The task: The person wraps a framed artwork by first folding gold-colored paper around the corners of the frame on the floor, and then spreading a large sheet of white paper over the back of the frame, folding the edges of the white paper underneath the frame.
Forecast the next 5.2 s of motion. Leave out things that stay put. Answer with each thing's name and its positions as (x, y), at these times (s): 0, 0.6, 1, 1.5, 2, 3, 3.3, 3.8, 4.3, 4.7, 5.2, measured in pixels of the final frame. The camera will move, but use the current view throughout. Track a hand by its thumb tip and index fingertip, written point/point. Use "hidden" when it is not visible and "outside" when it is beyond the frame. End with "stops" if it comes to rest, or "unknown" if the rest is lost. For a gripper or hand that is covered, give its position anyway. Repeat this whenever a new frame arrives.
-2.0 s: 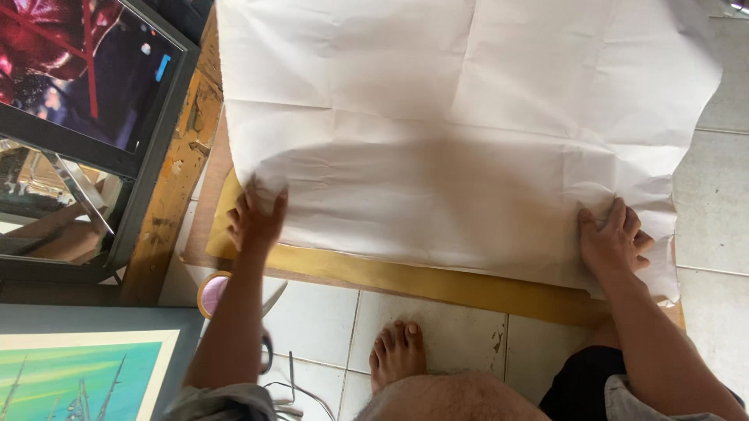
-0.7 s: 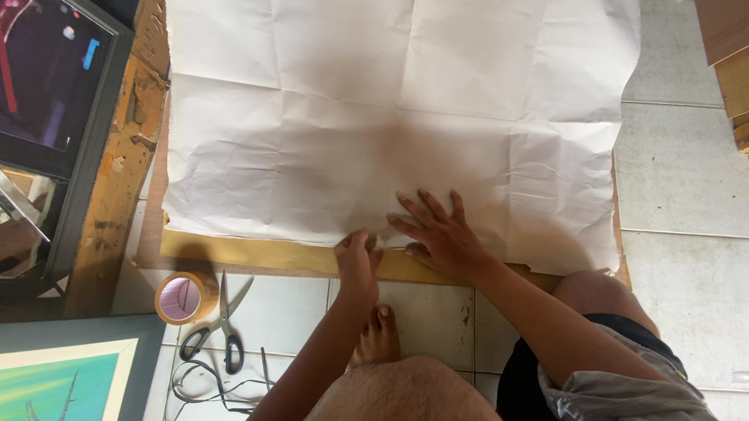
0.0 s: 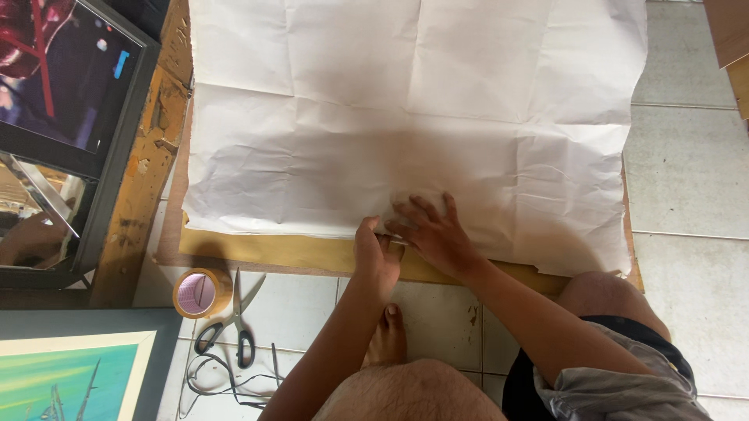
large creased white paper sheet: (410, 117) (414, 113) (409, 108) (401, 114) (400, 116) (403, 114) (403, 116) (400, 118) (400, 121) (396, 118) (396, 110)
left hand: (379, 215)/(379, 217) (374, 223)/(376, 225) (366, 215)/(373, 222) (375, 220)/(376, 224) (359, 229)/(369, 234) (353, 232)/(368, 235) (356, 233)/(370, 235) (356, 236)/(372, 234) (354, 230)/(366, 233) stops
right hand: (408, 242)/(391, 226) (409, 239)/(393, 225) (485, 180)/(490, 167) (559, 183)/(577, 171) (570, 160)/(585, 174) (567, 172)/(591, 195) (578, 160)/(590, 185) (593, 163)/(584, 185) (575, 176)/(587, 185) (638, 188)/(660, 170) (540, 240)/(531, 250)

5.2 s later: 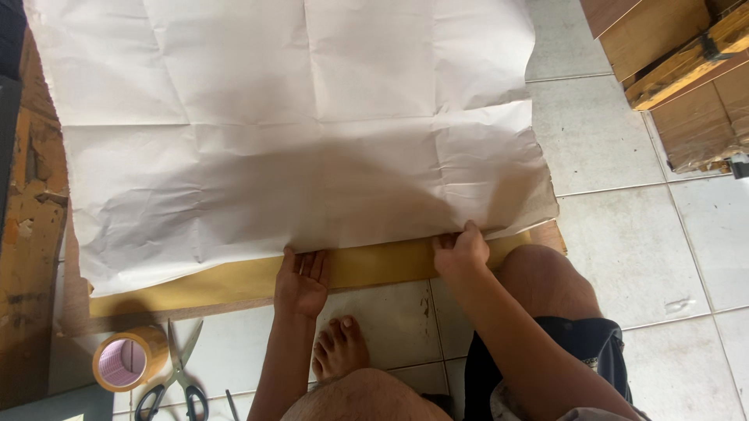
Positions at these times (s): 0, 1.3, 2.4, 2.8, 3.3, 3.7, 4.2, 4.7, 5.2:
large creased white paper sheet: (307, 119) (323, 120) (321, 118) (312, 120) (299, 116) (298, 115) (300, 115) (307, 119) (320, 122)
left hand: (285, 247)/(301, 247) (102, 259)/(117, 269) (218, 245)/(220, 243) (210, 243)/(214, 243) (204, 240)/(209, 241) (208, 239)/(213, 239) (209, 240)/(214, 241) (211, 240)/(216, 240) (215, 243)/(221, 242)
right hand: (469, 223)/(464, 233) (487, 211)/(473, 221) (490, 221)/(474, 228) (514, 233)/(503, 245) (521, 224)/(535, 228) (550, 248)/(541, 253) (516, 223)/(516, 228) (521, 202)/(507, 217) (512, 199)/(503, 208)

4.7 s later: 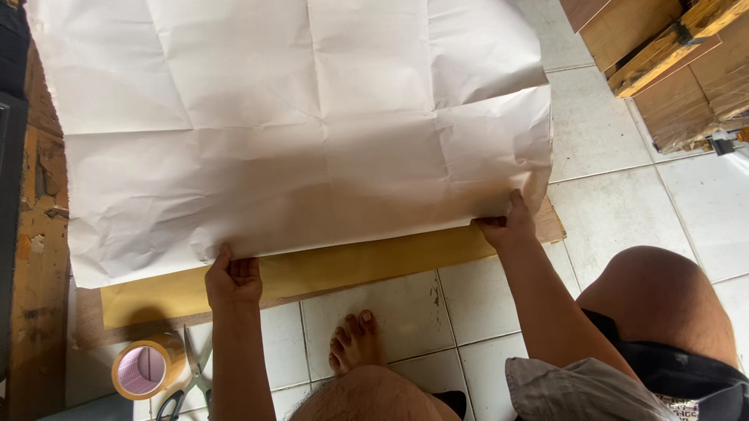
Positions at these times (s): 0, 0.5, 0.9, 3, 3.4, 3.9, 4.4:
large creased white paper sheet: (310, 123) (322, 125) (334, 121) (315, 133) stops
left hand: (222, 245)/(226, 246) (226, 248)/(231, 247) (166, 274)/(168, 287) (303, 274)/(298, 240) (287, 236)/(274, 200) (309, 176)/(291, 155) outside
right hand: (520, 190)/(506, 207) (510, 188)/(502, 198) (513, 183)/(505, 192) (383, 222)/(382, 199) (373, 220)/(368, 195) (361, 142)/(365, 140) outside

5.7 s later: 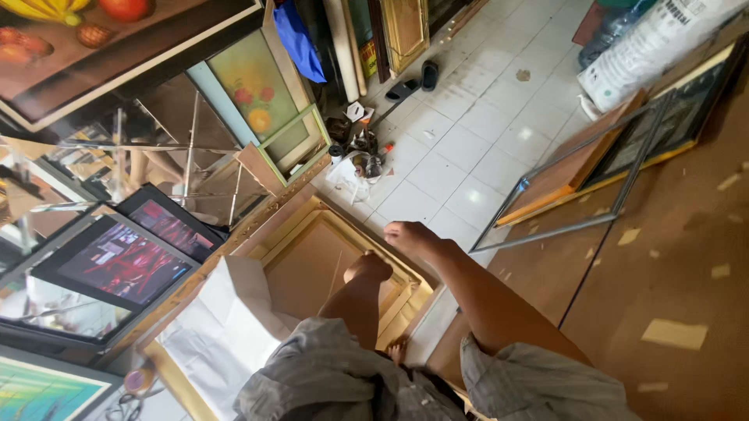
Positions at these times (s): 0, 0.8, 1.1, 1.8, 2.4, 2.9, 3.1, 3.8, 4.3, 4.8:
large creased white paper sheet: (217, 339) (217, 339) (217, 339) (217, 339) (260, 360) (324, 306) (341, 290) (337, 292) stops
gold wrapping paper: (176, 380) (176, 380) (176, 380) (176, 380) (176, 380) (176, 380) (176, 380) (176, 380) (376, 261) (376, 262)
left hand: (385, 267)/(371, 261) (349, 201)/(334, 217) (379, 222)/(376, 244) (404, 243)/(407, 250) (380, 310)/(373, 317) (379, 278)/(363, 282) (396, 266)/(391, 270) (408, 284)/(402, 287) (383, 252)/(380, 253) (375, 250)/(373, 251)
right hand: (389, 235)/(386, 234) (346, 174)/(337, 178) (352, 192)/(343, 199) (372, 232)/(374, 235) (327, 328)/(323, 336) (374, 270)/(375, 271) (392, 250)/(393, 251) (398, 219)/(398, 223) (379, 241)/(374, 241) (378, 241)/(376, 238)

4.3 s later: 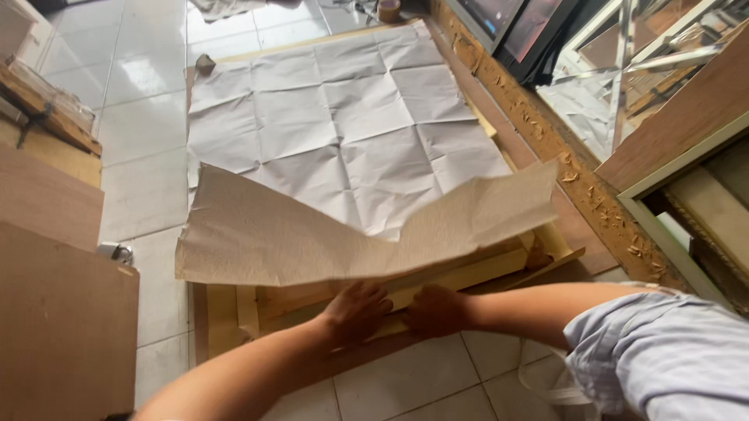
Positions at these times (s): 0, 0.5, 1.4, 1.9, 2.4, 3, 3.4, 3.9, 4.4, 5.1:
large creased white paper sheet: (345, 164) (345, 164) (346, 163) (355, 192) (354, 190) (355, 186) (351, 167) (355, 188) stops
gold wrapping paper: (392, 325) (389, 327) (311, 40) stops
left hand: (377, 316)/(379, 308) (394, 306)/(395, 302) (363, 203)/(353, 183) (284, 391)/(266, 391) (334, 309)/(343, 272) (358, 294)/(355, 262) (373, 323)/(377, 267) (372, 324)/(390, 283) (394, 304)/(405, 309) (375, 298)/(397, 308)
right hand: (412, 327)/(417, 318) (412, 325)/(422, 328) (387, 237)/(395, 238) (524, 300)/(523, 296) (433, 274)/(417, 249) (411, 283)/(394, 248) (419, 316)/(393, 269) (484, 226)/(488, 210) (529, 226)/(535, 226) (547, 230)/(545, 229)

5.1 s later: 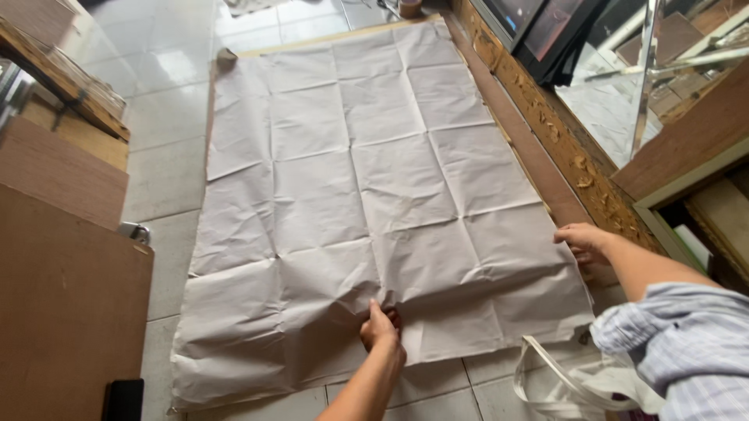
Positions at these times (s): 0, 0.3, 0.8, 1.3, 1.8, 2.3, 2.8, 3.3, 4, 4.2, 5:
left hand: (372, 300)/(393, 311) (371, 308)/(376, 314) (371, 314)/(375, 312) (341, 306)/(350, 319) (334, 292)/(354, 302) (322, 280)/(349, 286) (317, 280)/(348, 290) (317, 281)/(345, 286) stops
right hand: (555, 243)/(554, 241) (535, 216)/(549, 236) (535, 208)/(533, 244) (542, 197)/(549, 234) (549, 199)/(552, 223) (581, 231)/(567, 271) (502, 272)/(486, 278) (574, 250)/(575, 263) (518, 323)/(532, 320) (551, 294)/(567, 301) (535, 237)/(536, 263)

